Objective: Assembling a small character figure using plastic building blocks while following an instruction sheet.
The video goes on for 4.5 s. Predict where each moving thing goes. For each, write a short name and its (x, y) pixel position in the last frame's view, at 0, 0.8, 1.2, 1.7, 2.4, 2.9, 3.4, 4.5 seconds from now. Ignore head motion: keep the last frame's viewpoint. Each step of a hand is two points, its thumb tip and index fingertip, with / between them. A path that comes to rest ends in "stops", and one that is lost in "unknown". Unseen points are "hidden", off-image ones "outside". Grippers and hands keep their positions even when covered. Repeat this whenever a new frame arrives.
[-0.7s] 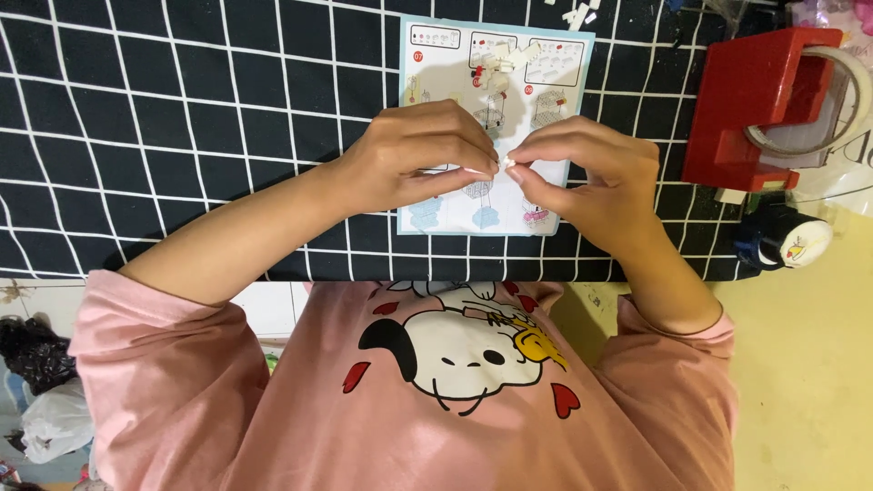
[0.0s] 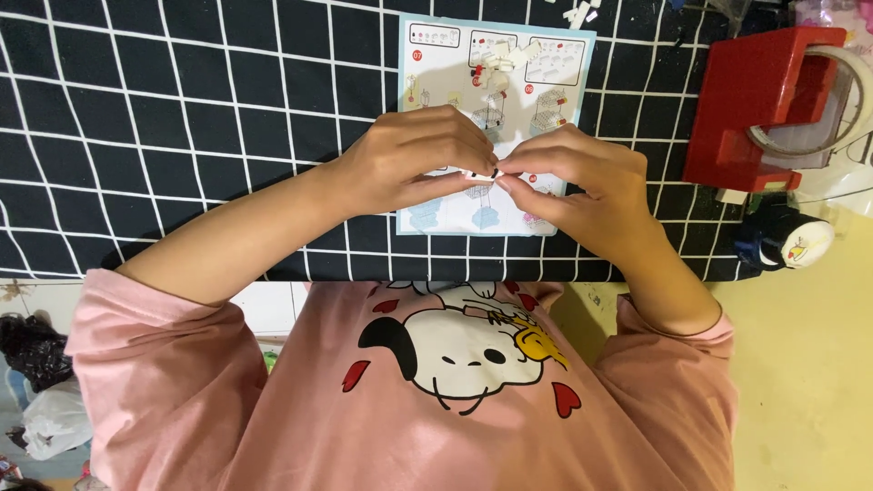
partly built white block figure: (480, 173) (478, 164) (475, 167) (471, 173) (446, 128) (446, 112) (445, 101) (471, 146)
left hand: (490, 177)/(499, 175) (488, 170)/(488, 164) (489, 171)/(494, 161) (485, 177)/(502, 154) (467, 133)/(470, 105) (453, 116)/(467, 93) (457, 109)/(453, 91) (466, 168)/(481, 123)
right hand: (504, 173)/(499, 168) (497, 172)/(492, 158) (496, 172)/(491, 160) (498, 175)/(492, 171) (513, 131)/(521, 116) (478, 71)/(477, 69) (508, 98)/(511, 94) (514, 140)/(513, 133)

